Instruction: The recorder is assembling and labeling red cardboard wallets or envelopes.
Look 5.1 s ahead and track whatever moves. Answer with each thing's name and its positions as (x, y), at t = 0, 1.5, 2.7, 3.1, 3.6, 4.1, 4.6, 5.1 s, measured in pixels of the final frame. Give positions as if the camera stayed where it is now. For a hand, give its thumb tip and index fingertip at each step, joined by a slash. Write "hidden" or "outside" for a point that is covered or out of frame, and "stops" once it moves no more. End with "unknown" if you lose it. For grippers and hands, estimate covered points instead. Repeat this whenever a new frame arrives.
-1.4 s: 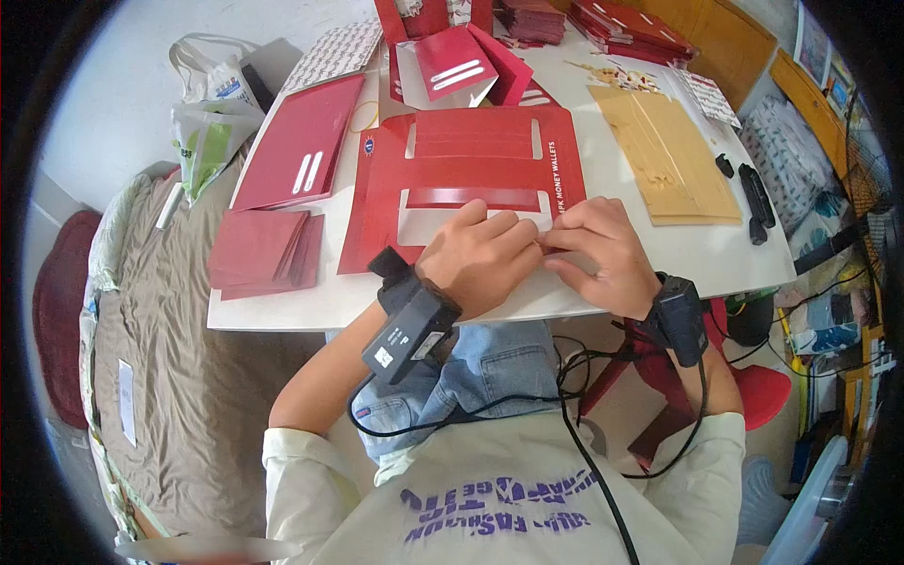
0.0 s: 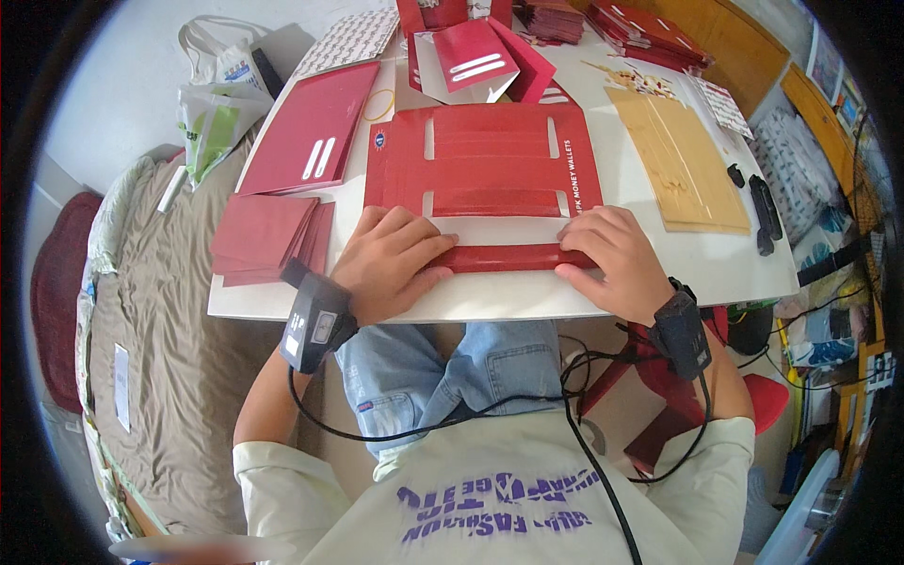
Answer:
red die-cut cardboard money wallet package: (487, 181) (546, 209) (515, 205) (524, 181) (518, 181) stops
left hand: (444, 275)/(447, 238) (517, 285)/(520, 250) (469, 327)/(475, 277) (478, 285)/(505, 244) (483, 265)/(500, 232) (483, 267)/(505, 239) (487, 267)/(515, 233) (499, 254)/(514, 231)
right hand: (561, 271)/(569, 249) (558, 309)/(568, 277) (580, 321)/(559, 300) (561, 289)/(544, 256) (558, 265)/(544, 235) (559, 259)/(546, 236) stops

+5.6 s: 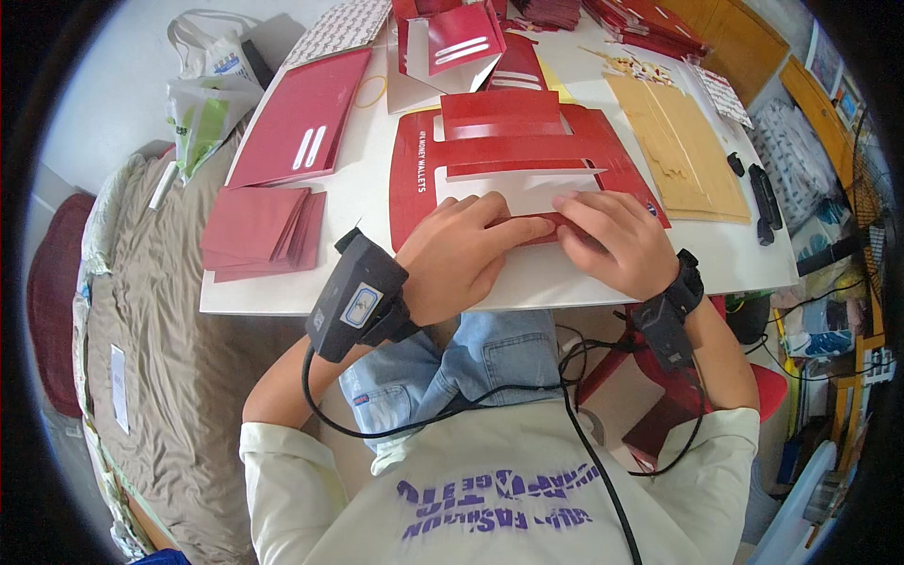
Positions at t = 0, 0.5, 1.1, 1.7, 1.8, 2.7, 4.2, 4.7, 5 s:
red die-cut cardboard money wallet package: (516, 161) (509, 166) (506, 163) (497, 166) (490, 163) (480, 162) (514, 160) (528, 160) (531, 163)
left hand: (491, 250)/(536, 219) (508, 246)/(547, 225) (507, 253)/(528, 233) (509, 252)/(523, 230) (521, 251)/(535, 226) (528, 247)/(534, 236) (455, 245)/(471, 226) (475, 253)/(484, 244) (452, 249)/(458, 237)
right hand: (573, 235)/(567, 234) (571, 237)/(572, 230) (564, 246)/(564, 238) (579, 237)/(576, 226) (576, 237)/(571, 226) (578, 245)/(588, 238) (557, 246)/(563, 239) (518, 250)/(519, 239) (521, 248)/(525, 242)

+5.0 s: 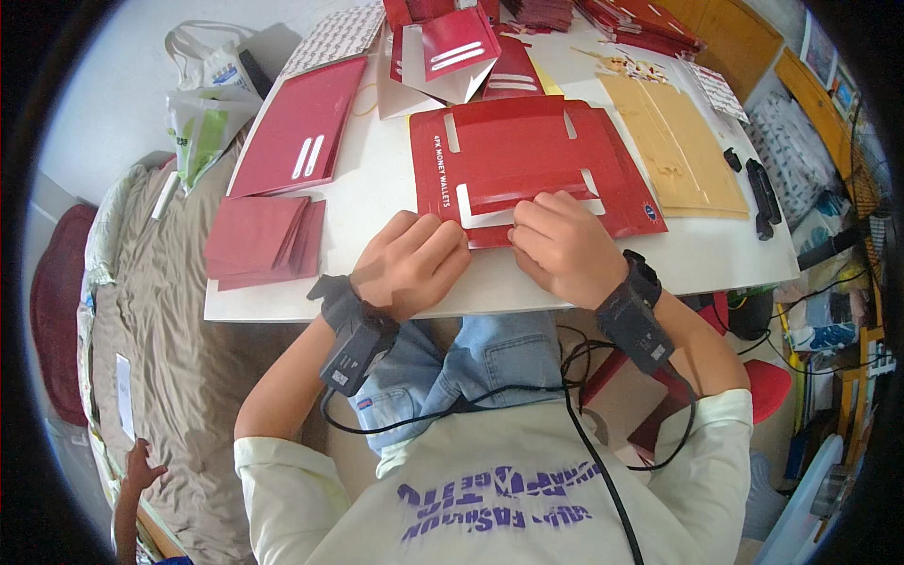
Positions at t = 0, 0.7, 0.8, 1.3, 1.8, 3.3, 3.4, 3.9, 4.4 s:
red die-cut cardboard money wallet package: (524, 167) (529, 164) (528, 163) (523, 164) (514, 166) (489, 171) (484, 172) (471, 174) (472, 186)
left hand: (450, 255)/(455, 242) (460, 253)/(466, 238) (460, 255)/(466, 242) (461, 255)/(466, 240) (463, 257)/(467, 248) (493, 261)/(501, 251) (487, 260)/(492, 250) (505, 252)/(510, 240) (495, 266)/(497, 259)
right hand: (517, 251)/(521, 245) (488, 250)/(484, 236) (492, 251)/(487, 237) (517, 253)/(519, 245) (550, 250)/(551, 241) (559, 245)/(558, 235) (569, 245)/(566, 233) (565, 262)/(563, 232) (606, 200)/(589, 176)

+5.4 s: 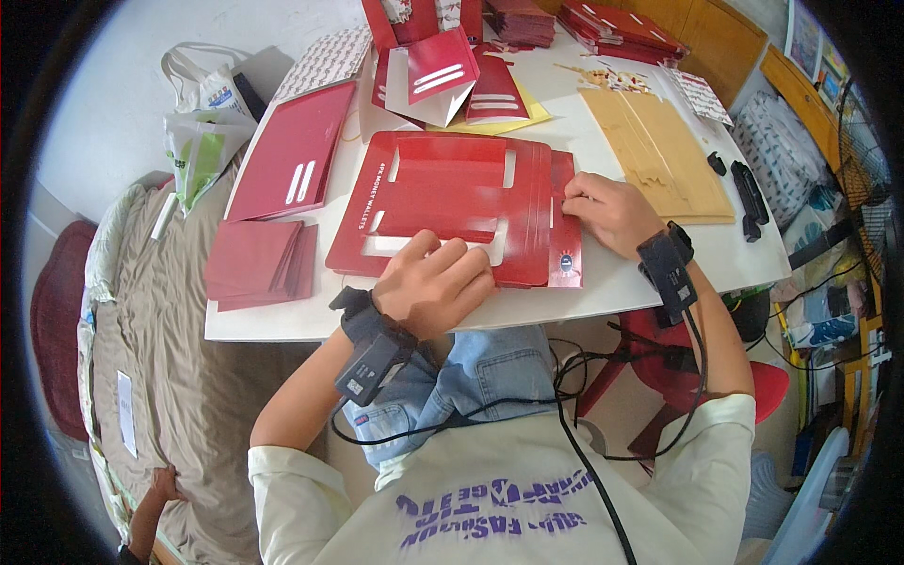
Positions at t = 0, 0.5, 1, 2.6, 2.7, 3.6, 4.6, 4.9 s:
red die-cut cardboard money wallet package: (458, 205) (455, 204) (459, 199) (457, 199) (457, 200) (455, 199) (434, 209) (437, 208)
small red cardboard scrap: hidden hidden hidden (566, 195) (566, 195) (566, 200) (577, 206) (595, 157)
left hand: (483, 291)/(475, 279) (475, 289)/(473, 270) (482, 280)/(480, 259) (488, 290)/(484, 271) stops
right hand: (580, 215)/(569, 208) (582, 223)/(571, 215) (584, 205)/(569, 193) (579, 213)/(565, 198) (577, 213)/(565, 198) (584, 214)/(574, 206) (591, 213)/(591, 206) (597, 162)/(601, 156)

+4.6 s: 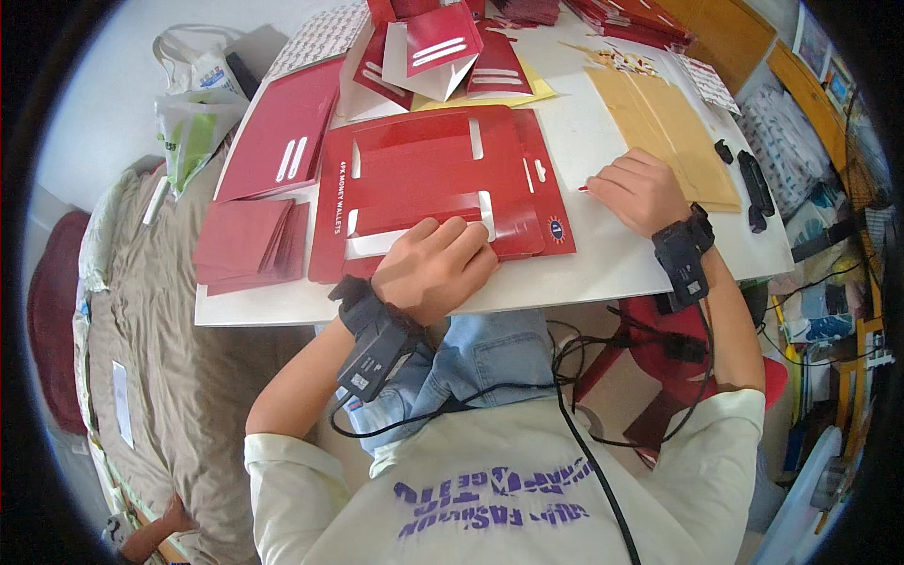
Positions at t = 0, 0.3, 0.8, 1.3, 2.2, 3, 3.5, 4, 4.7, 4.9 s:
red die-cut cardboard money wallet package: (434, 186) (437, 185) (433, 185) (431, 187) (423, 186) (423, 191) (483, 208) (483, 240) (482, 214) (478, 216)
small red cardboard scrap: (583, 188) (602, 138) hidden hidden hidden hidden hidden hidden hidden hidden
left hand: (486, 266)/(476, 255) (493, 281)/(481, 250) (482, 285)/(468, 255) (476, 284)/(466, 258) (448, 274)/(447, 241) (442, 289)/(429, 247) (343, 248)/(348, 201) (385, 226)/(387, 192) (401, 299)/(393, 246) (419, 351)/(418, 272)
right hand: (597, 196)/(598, 188) (605, 144)/(609, 138) (607, 56)/(610, 51) (613, 54)/(617, 53) (522, 274)/(521, 226) (532, 278)/(529, 230) (589, 266)/(608, 224) (610, 240)/(591, 215) (570, 292)/(580, 248) (555, 341)/(569, 279)

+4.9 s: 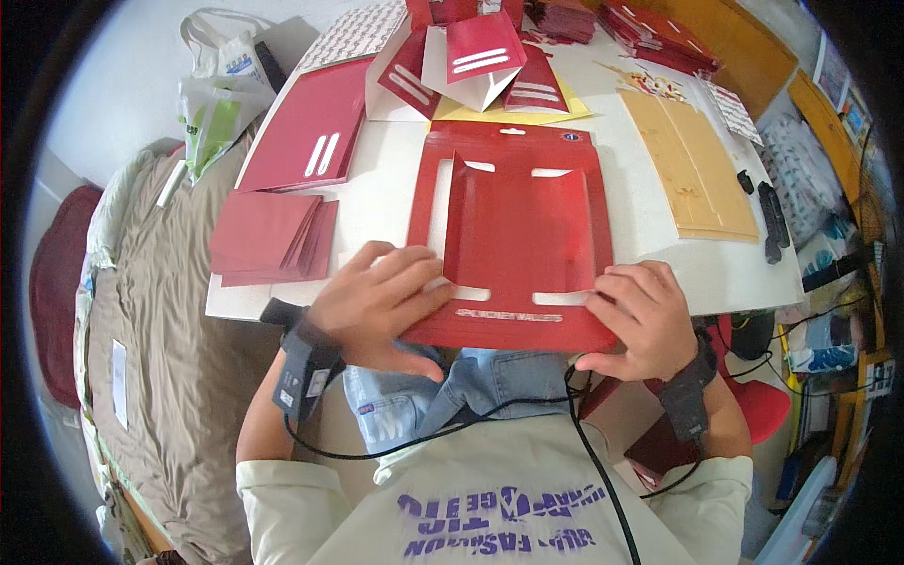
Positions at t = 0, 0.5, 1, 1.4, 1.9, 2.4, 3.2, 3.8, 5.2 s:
left hand: (441, 359)/(447, 279) (460, 335)/(472, 299) (472, 335)/(491, 278) (477, 325)/(484, 268) (481, 325)/(491, 269) (483, 328)/(503, 276) (488, 331)/(509, 290) (509, 333)/(530, 269) (501, 319)/(525, 269)
right hand: (578, 357)/(595, 297) (570, 342)/(570, 314) (558, 338)/(556, 304) (554, 338)/(548, 292) (558, 329)/(556, 294) (567, 336)/(562, 299) (565, 338)/(552, 307) (565, 338)/(551, 294) (566, 332)/(565, 288)

